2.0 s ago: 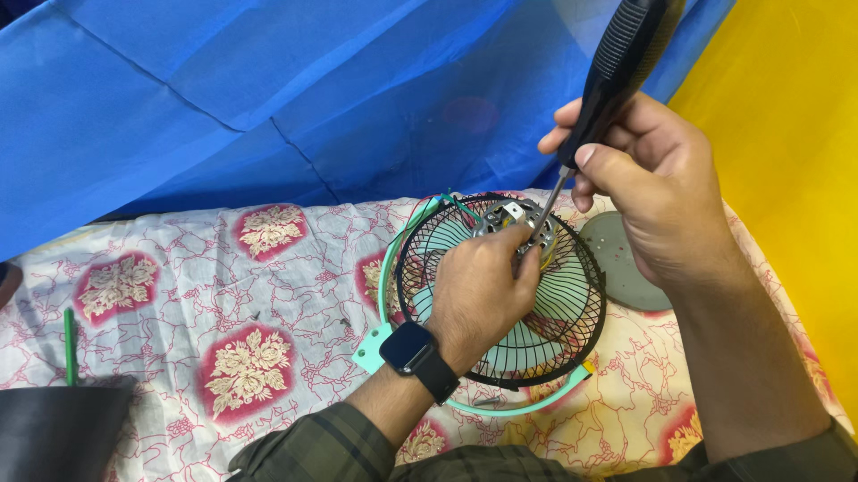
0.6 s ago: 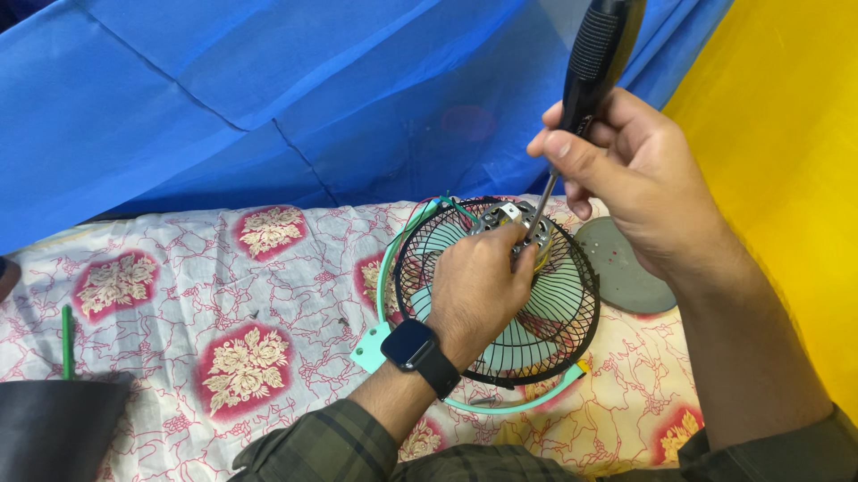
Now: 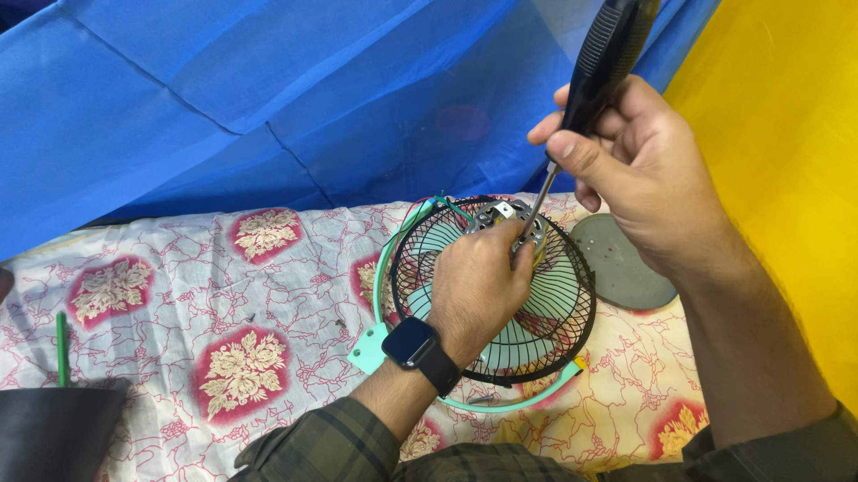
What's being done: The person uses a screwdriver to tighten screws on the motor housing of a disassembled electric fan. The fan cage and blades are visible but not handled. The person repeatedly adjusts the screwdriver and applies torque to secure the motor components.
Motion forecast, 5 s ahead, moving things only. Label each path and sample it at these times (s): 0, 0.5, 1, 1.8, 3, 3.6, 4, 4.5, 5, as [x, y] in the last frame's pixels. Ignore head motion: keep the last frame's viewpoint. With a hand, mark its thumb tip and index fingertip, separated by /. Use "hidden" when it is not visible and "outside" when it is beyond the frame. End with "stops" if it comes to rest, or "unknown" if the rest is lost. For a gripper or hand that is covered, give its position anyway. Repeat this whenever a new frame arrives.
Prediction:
right hand: [560, 141]/[568, 96] [557, 139]/[574, 93] [580, 138]/[573, 90] [560, 139]/[579, 96] [558, 145]/[571, 115] [562, 137]/[579, 102] [584, 132]/[572, 87] [577, 127]/[562, 89] [564, 143]/[557, 116]

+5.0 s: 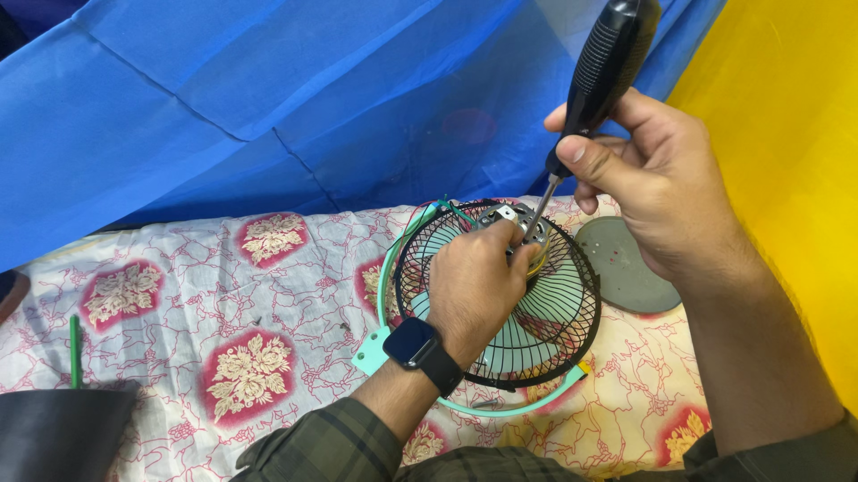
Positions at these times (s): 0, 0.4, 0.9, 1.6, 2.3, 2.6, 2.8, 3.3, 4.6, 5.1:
black-handled screwdriver: [582, 120] [578, 113] [572, 116] [597, 117] [588, 117] [584, 117] [555, 126] [588, 120] [581, 119] [572, 120]
right hand: [565, 146]/[558, 119] [584, 128]/[568, 82] [567, 142]/[565, 93] [580, 125]/[591, 92] [563, 129]/[590, 99] [553, 140]/[575, 95] [533, 167]/[535, 132] [555, 148]/[563, 125] [566, 138]/[571, 107] [566, 144]/[562, 104]

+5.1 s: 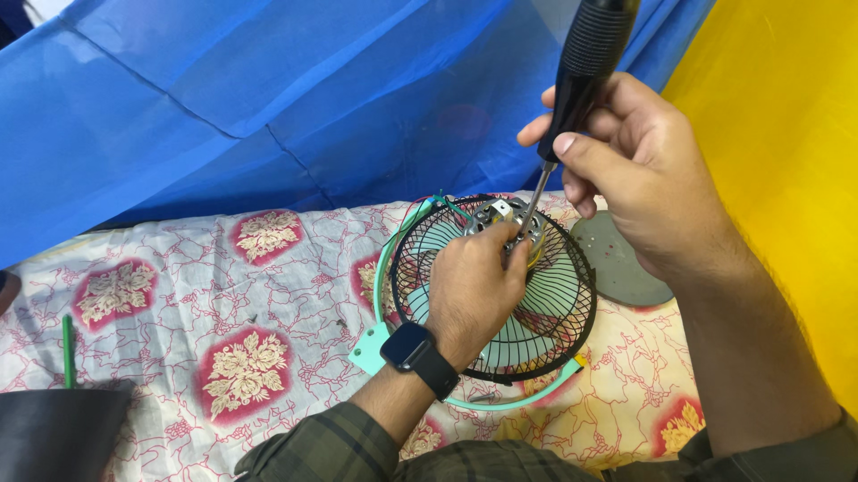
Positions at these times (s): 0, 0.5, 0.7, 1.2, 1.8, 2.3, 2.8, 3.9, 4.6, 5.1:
left hand: [525, 244]/[519, 237] [524, 244]/[518, 236] [524, 245]/[517, 237] [518, 251]/[519, 239] [518, 250]/[519, 240] [518, 248]/[519, 239] [519, 247]/[518, 241] [518, 250]/[516, 249] [520, 249]/[514, 254] [523, 251]/[521, 242]
right hand: [562, 140]/[557, 100] [561, 140]/[556, 95] [550, 136]/[554, 106] [573, 140]/[575, 89] [560, 142]/[570, 99] [564, 132]/[567, 89] [565, 132]/[570, 100] [536, 135]/[556, 98] [542, 137]/[559, 107] [557, 132]/[567, 97]

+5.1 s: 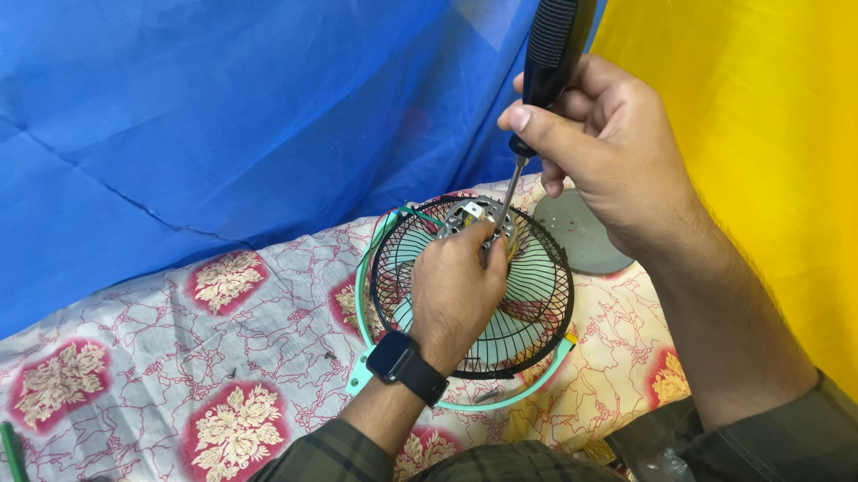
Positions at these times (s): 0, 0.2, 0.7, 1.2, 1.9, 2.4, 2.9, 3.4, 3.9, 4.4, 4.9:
right hand: [518, 123]/[521, 88] [515, 124]/[516, 101] [512, 132]/[513, 96] [523, 133]/[508, 101] [499, 143]/[507, 117] [502, 135]/[514, 109] [519, 133]/[510, 97] [518, 136]/[511, 104] [499, 138]/[504, 103] [499, 142]/[503, 112] [493, 126]/[498, 108]

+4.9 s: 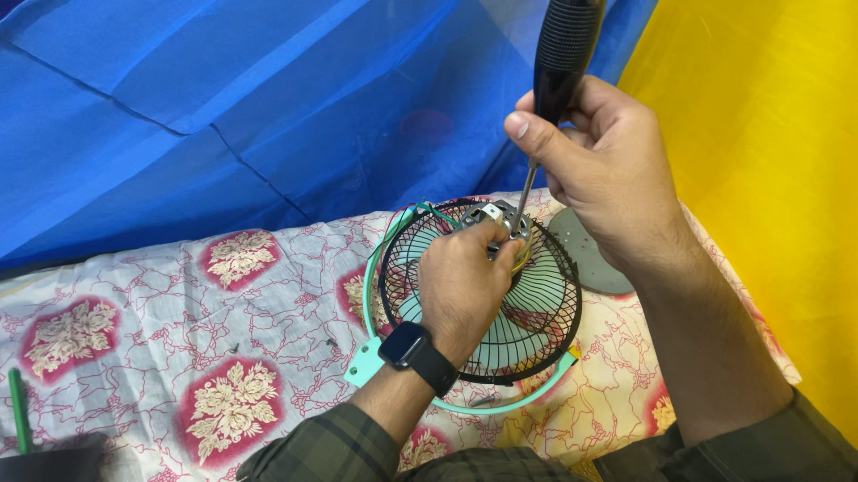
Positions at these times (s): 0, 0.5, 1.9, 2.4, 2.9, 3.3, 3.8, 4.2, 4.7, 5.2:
black-handled screwdriver: [547, 111] [554, 112] [561, 117] [584, 107] [589, 106] [598, 104] [601, 107] [591, 105] [570, 112] [575, 113]
right hand: [517, 125]/[523, 109] [544, 138]/[540, 105] [526, 146]/[533, 118] [564, 117]/[561, 101] [582, 126]/[567, 77] [566, 136]/[572, 108] [604, 97]/[596, 64] [581, 102]/[589, 60] [555, 123]/[564, 81] [564, 120]/[574, 77]

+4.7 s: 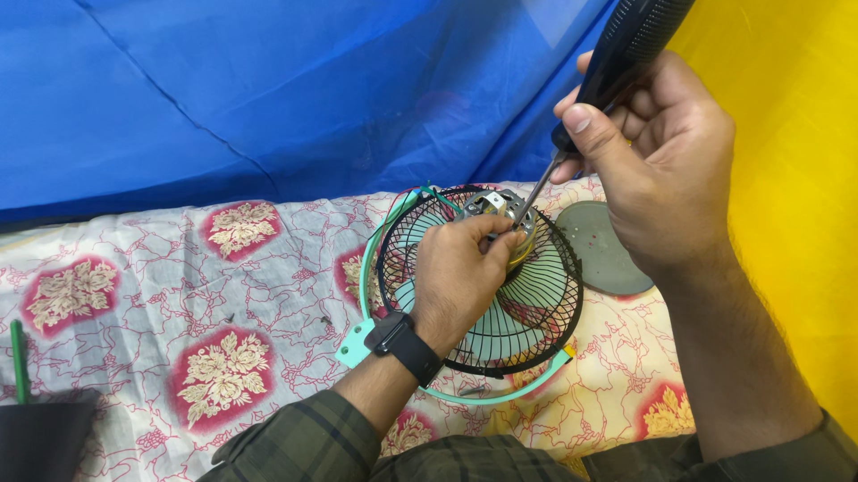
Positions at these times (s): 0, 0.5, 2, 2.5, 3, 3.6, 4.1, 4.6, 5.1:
right hand: [575, 110]/[587, 66] [585, 106]/[599, 62] [570, 108]/[590, 69] [592, 112]/[585, 83] [572, 137]/[578, 83] [548, 128]/[562, 102] [554, 110]/[578, 86] [569, 122]/[577, 81] [587, 127]/[595, 66]

